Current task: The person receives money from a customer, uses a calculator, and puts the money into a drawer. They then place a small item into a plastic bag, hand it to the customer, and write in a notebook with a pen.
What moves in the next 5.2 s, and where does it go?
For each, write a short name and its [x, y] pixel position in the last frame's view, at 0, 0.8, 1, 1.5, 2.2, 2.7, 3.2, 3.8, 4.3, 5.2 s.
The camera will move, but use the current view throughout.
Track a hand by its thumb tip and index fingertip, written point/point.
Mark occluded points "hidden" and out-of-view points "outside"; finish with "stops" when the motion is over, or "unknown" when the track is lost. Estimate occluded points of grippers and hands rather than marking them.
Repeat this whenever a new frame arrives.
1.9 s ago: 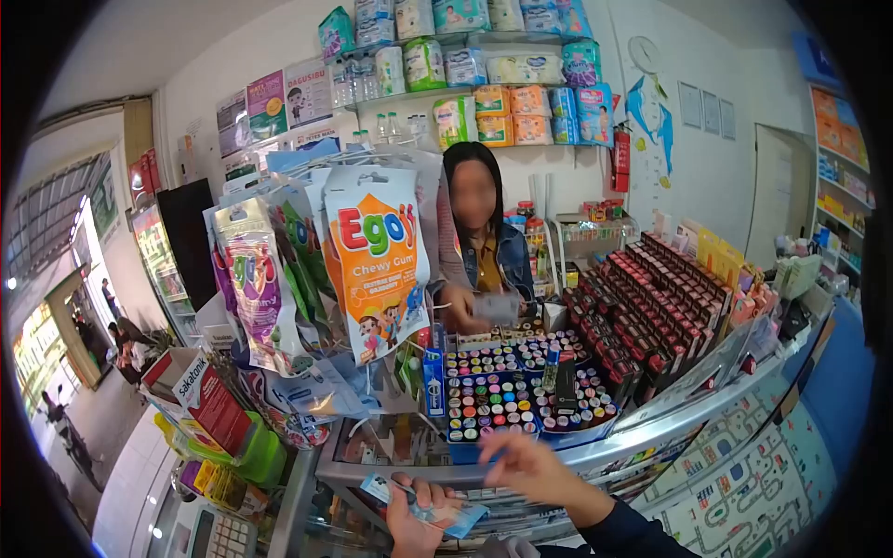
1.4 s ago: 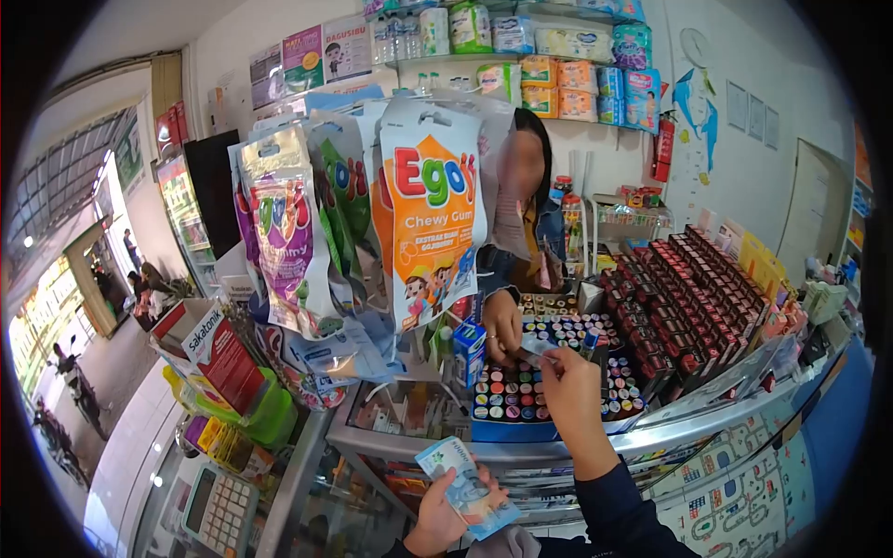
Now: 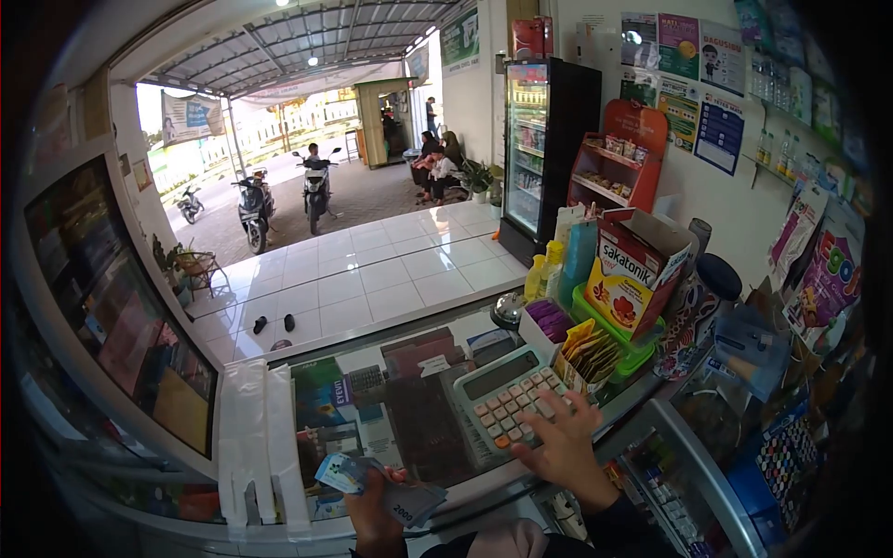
blue banknote: [352, 477] outside hidden hidden hidden hidden hidden hidden hidden hidden
grey banknote: [413, 502] outside hidden hidden hidden hidden hidden hidden hidden hidden
left hand: [368, 465]/[374, 466] outside unknown
right hand: [513, 445]/[523, 419] outside unknown

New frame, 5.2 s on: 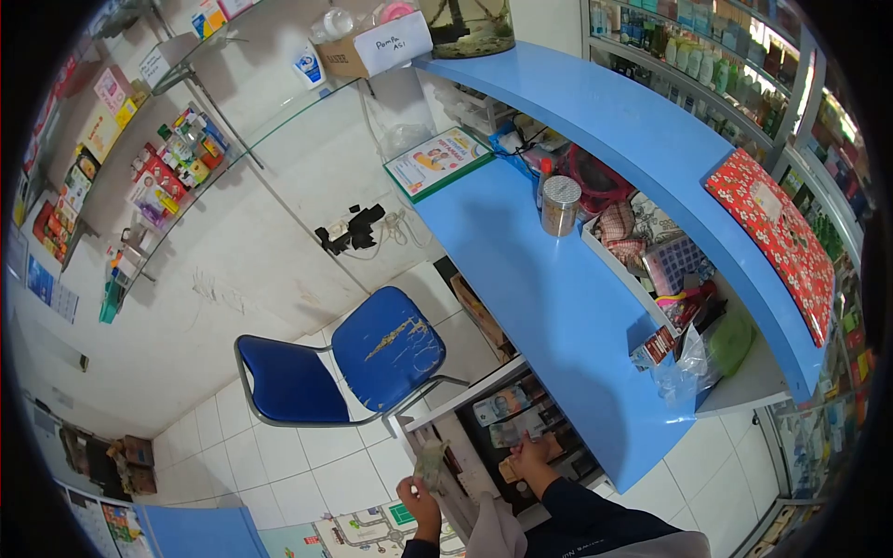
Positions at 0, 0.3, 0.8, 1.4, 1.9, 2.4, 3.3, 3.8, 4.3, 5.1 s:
green banknote: [431, 466] [445, 494] [549, 500] hidden hidden hidden hidden hidden hidden hidden
left hand: [415, 479]/[416, 483] [426, 500]/[430, 507] [536, 495]/[532, 494] unknown
right hand: [525, 431]/[524, 436] [521, 453]/[524, 437] [563, 530]/[570, 516] unknown

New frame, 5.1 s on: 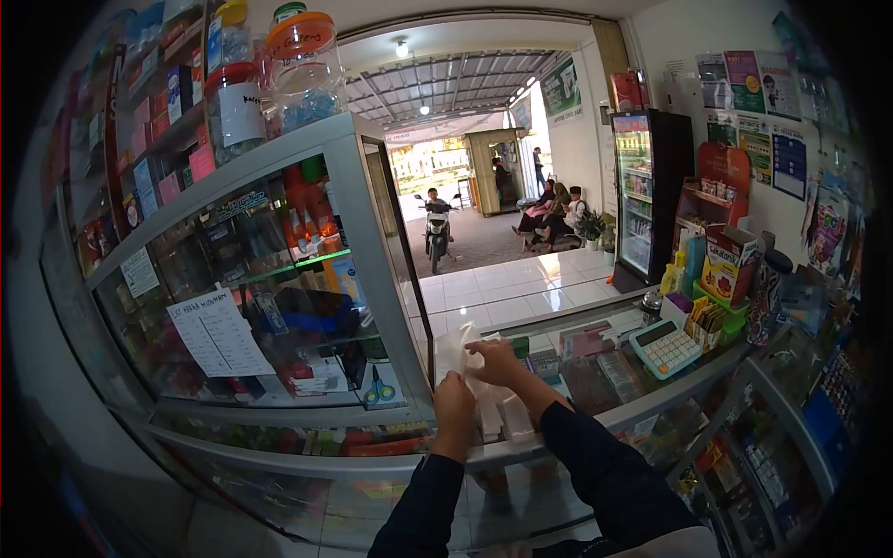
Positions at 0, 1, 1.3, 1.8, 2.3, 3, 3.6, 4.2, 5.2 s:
small clear plastic bag: [460, 363] [541, 438] [694, 444] [816, 461] [818, 476] [809, 455] [831, 434] [829, 430] hidden
left hand: [463, 378]/[461, 382] [487, 443]/[488, 444] [662, 481]/[671, 468] [775, 495]/[775, 493] [786, 482]/[787, 478] [792, 455]/[788, 458] [811, 463]/[807, 464] [808, 443]/[821, 439] unknown
right hand: [473, 369]/[470, 351] [576, 437]/[557, 430] [730, 440]/[725, 444] [816, 476]/[828, 461] unknown

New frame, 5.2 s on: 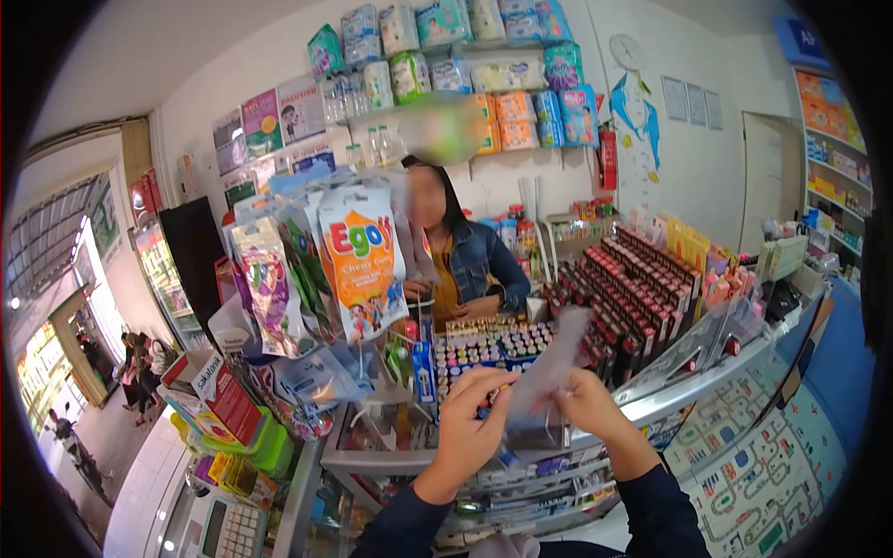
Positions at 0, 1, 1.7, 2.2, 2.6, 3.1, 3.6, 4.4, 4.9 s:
small clear plastic bag: [544, 374] [505, 297] hidden hidden hidden hidden hidden hidden hidden
left hand: [512, 398]/[519, 376] [490, 470]/[489, 467] unknown
right hand: [543, 398]/[534, 393] [515, 328]/[527, 307] unknown

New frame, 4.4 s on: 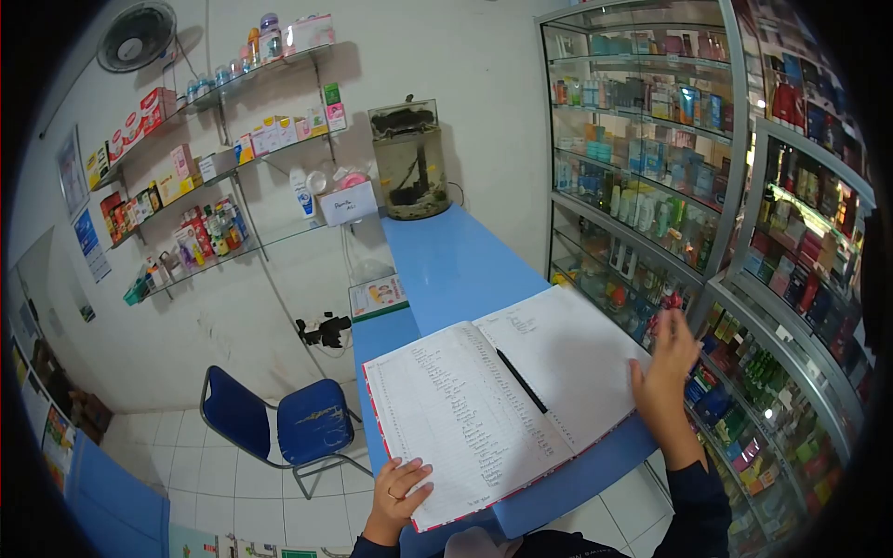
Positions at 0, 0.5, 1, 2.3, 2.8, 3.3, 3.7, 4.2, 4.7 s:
black pen: [522, 381] [539, 367] [527, 308] [565, 329] stops
left hand: [426, 488]/[429, 488] [433, 473]/[436, 463] [428, 496]/[431, 487] stops
right hand: [643, 363]/[666, 315] [551, 379]/[536, 377] [520, 309]/[526, 310] [531, 345]/[547, 340] stops

